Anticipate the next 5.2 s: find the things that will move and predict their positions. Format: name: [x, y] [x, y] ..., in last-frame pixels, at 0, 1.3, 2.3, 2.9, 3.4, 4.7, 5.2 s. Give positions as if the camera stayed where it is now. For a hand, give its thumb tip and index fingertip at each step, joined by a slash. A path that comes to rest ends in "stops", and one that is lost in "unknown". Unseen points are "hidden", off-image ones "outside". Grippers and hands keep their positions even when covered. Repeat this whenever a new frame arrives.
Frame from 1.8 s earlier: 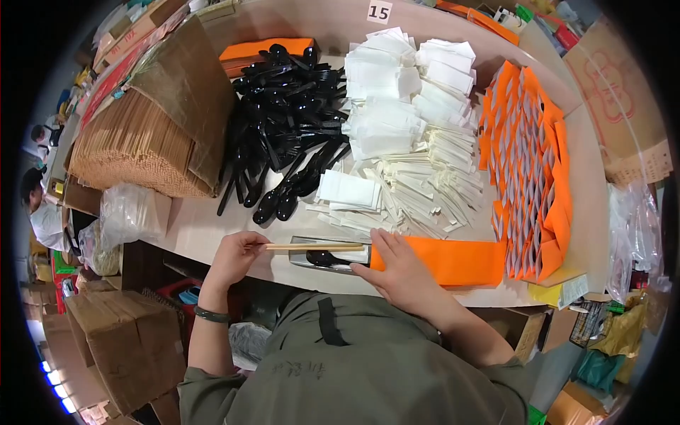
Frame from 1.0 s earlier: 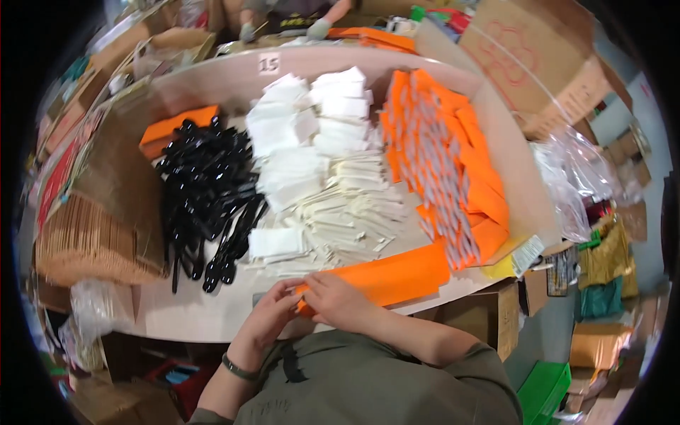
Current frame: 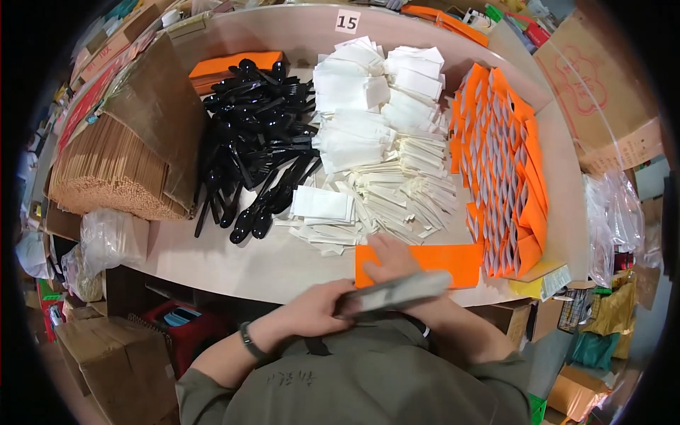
metal loading scoop: [395, 293] [305, 271] stops
orange paper sleeve: [423, 266] [396, 271] [413, 267] [411, 268] [417, 266] [402, 270] [435, 260]
black plastic spoon: hidden [264, 198] [313, 265] [300, 271] [300, 271] [318, 266] hidden
white napkin and toothpick packet: hidden [326, 202] [314, 272] [313, 267] [313, 267] hidden hidden
left hand: [347, 321]/[352, 294] [252, 215]/[246, 204] [286, 271]/[286, 267] [125, 147]/[122, 148] [90, 155]/[93, 146] [316, 267]/[307, 249] [299, 267]/[297, 255]
right hand: [367, 283]/[368, 260] [359, 210]/[361, 207] [339, 282]/[333, 265] [326, 296]/[314, 274] [334, 300]/[321, 275] [345, 287]/[345, 267] [346, 282]/[347, 273]

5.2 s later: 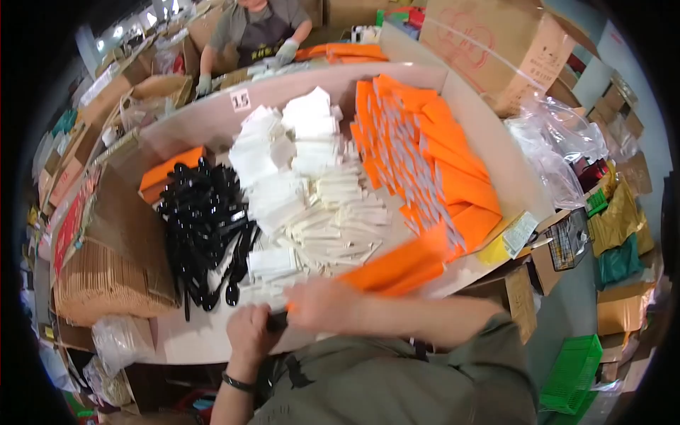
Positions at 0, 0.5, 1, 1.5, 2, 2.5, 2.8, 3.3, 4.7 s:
metal loading scoop: [276, 321] [369, 312] [289, 326] [273, 325] [259, 327] stops
orange paper sleeve: hidden [383, 277] [379, 282] [360, 295] [360, 295] [360, 295] [360, 295] [360, 295] [380, 282]
black plastic spoon: hidden hidden hidden hidden [231, 279] [217, 306] [235, 307] [234, 310] [274, 323]
white napkin and toothpick packet: hidden hidden hidden hidden hidden [275, 259] [280, 257] [275, 259] [286, 317]
left hand: [272, 319]/[264, 310] [336, 349]/[333, 325] [278, 349]/[265, 324] [253, 323]/[242, 308] [227, 298]/[224, 292] [215, 323]/[211, 313] [228, 325]/[225, 316] [230, 325]/[228, 318] [106, 259]/[99, 258]
right hand: [306, 318]/[305, 310] [337, 325]/[328, 301] [316, 306]/[326, 306] [364, 247]/[363, 242] [329, 237]/[332, 230] [311, 237]/[315, 232] [294, 253]/[296, 250] [284, 257]/[290, 252] [316, 332]/[300, 320]

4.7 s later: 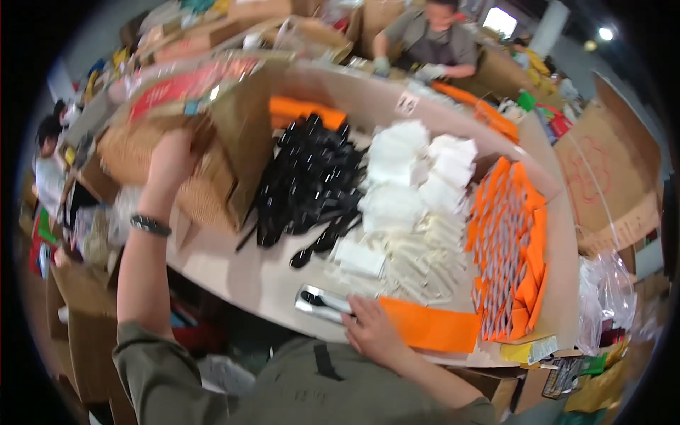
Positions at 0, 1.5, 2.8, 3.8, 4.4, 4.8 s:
metal loading scoop: [324, 305] [324, 305] [323, 281] [322, 288] [363, 302] [379, 311]
orange paper sleeve: [427, 325] [409, 322] [523, 240] hidden hidden hidden
left hand: [210, 142]/[203, 135] [333, 304]/[334, 289] [295, 300]/[283, 293] [295, 307]/[289, 284] [341, 340]/[338, 315] [346, 338]/[343, 322]
right hand: [351, 332]/[347, 314] [343, 320]/[345, 309] [518, 225]/[532, 223] [515, 240]/[529, 200] [484, 285]/[489, 263] [372, 328]/[385, 312]

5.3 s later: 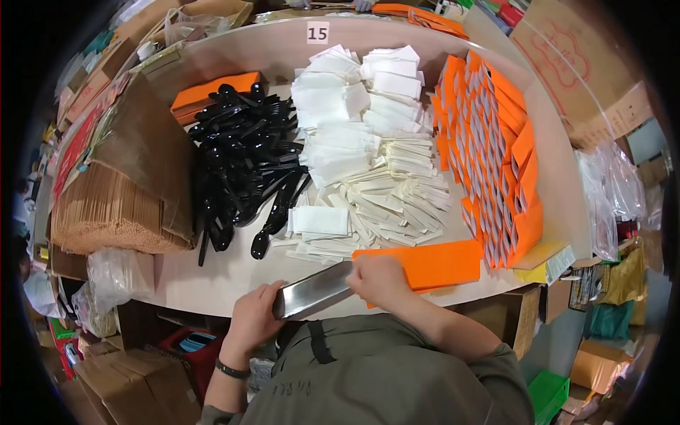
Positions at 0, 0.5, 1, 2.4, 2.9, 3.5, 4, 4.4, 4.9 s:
metal loading scoop: [317, 290] [303, 287] [303, 287] [303, 287] [303, 287] [303, 287] [303, 287] [307, 292] [357, 280]
orange paper sleeve: [419, 267] [405, 269] [405, 269] [419, 268] [417, 268] [411, 271] [405, 274] [412, 271] hidden
black plastic spoon: hidden hidden [284, 195] hidden [301, 282] [301, 282] [318, 283] hidden hidden
pair of wooden chopsticks: hidden hidden hidden hidden hidden [297, 288] [312, 269] hidden hidden
white napkin and toothpick packet: hidden [323, 218] [321, 215] [326, 274] [318, 279] [318, 279] hidden hidden hidden
left hand: [289, 311]/[286, 281] [259, 264]/[252, 252] [274, 212]/[267, 210] [309, 292]/[312, 281] [116, 196]/[112, 196] [242, 294]/[244, 290] [307, 279]/[293, 267] [309, 300]/[302, 267] [342, 323]/[335, 296]
right hand: [350, 275]/[357, 277] [400, 200]/[403, 198] [340, 218]/[344, 218] [346, 296]/[335, 283] [337, 302]/[323, 290] [347, 301]/[332, 291] [346, 301]/[343, 278] [339, 300]/[335, 289] [429, 272]/[431, 255]

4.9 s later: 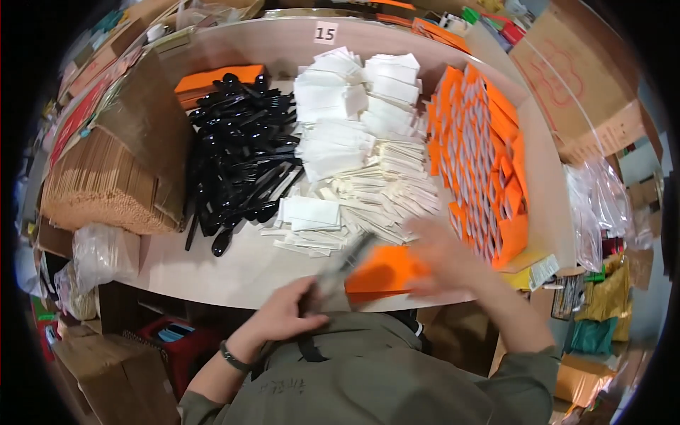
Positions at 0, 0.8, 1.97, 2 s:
metal loading scoop: [342, 274] [307, 289] [273, 286] [273, 286]
white napkin and toothpick packet: [311, 211] [311, 211] [292, 270] [286, 282]
left hand: [325, 317]/[319, 290] [302, 308]/[299, 271] [235, 241]/[234, 237] [237, 247]/[235, 241]
right hand: [414, 270]/[417, 252] [329, 280]/[336, 281] [312, 269]/[317, 264] [311, 278]/[315, 270]

